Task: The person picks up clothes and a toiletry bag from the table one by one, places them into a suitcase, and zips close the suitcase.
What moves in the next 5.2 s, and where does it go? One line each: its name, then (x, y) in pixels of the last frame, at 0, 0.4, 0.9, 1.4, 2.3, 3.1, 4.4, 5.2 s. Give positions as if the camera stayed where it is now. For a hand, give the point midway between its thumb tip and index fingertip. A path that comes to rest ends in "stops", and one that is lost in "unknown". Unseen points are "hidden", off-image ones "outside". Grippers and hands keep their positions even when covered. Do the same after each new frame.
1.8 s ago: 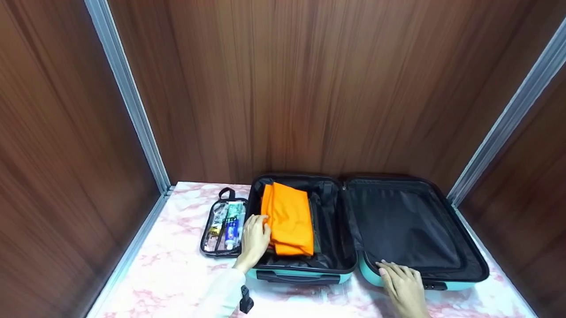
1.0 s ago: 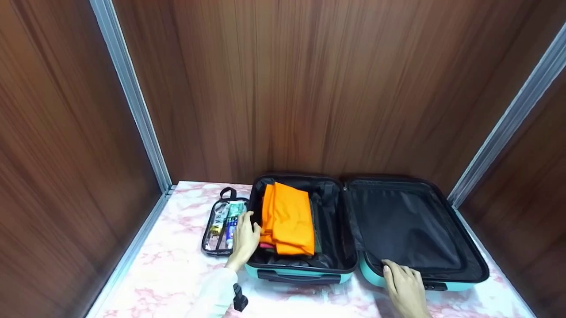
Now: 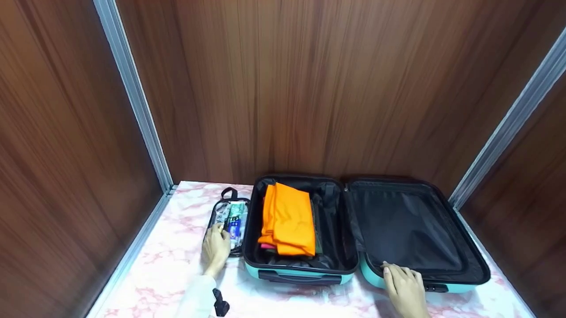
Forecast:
clear toiletry bag with black trim: (227, 225) (227, 225) (228, 226) (228, 226) (227, 227) (225, 228) (220, 221) (216, 204)
left hand: (227, 224) (220, 231) (217, 234) (212, 235) (211, 235) (211, 232) (211, 219) (205, 205)

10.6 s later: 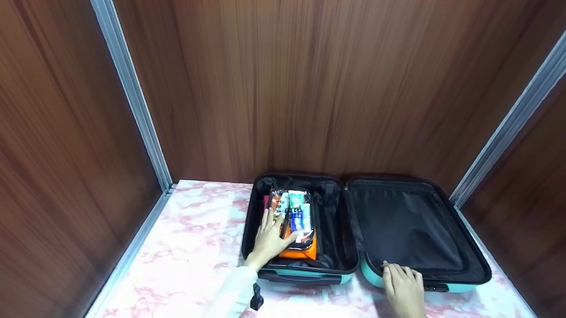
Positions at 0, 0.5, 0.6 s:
left hand: (294, 221) (285, 214) (281, 213)

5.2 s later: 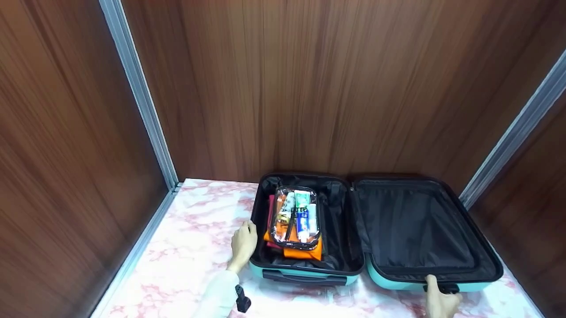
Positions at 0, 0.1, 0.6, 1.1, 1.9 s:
mint green hard-shell suitcase: (366, 231) (366, 230) (370, 226) (371, 221) (361, 211)
right hand: (443, 282) (443, 278) (453, 262) (455, 251) (426, 237)

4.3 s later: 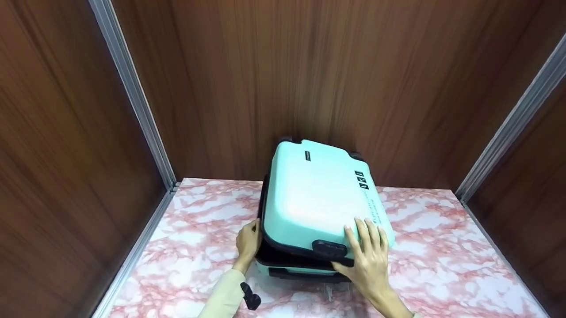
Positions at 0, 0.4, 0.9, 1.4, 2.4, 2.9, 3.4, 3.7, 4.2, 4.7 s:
left hand: (265, 216) (270, 221) (268, 223) (259, 221) (262, 219) (261, 217) (263, 209) (264, 201) (275, 196) (273, 197)
right hand: (343, 241) (335, 244) (332, 248) (329, 247) (326, 251) (327, 253) (329, 251) stops

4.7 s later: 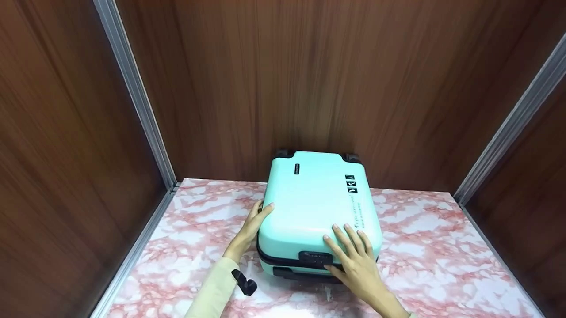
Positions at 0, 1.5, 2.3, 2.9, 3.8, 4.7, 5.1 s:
right hand: (329, 250) (364, 232) (385, 229) (386, 237) (383, 240) (383, 244) (386, 246)

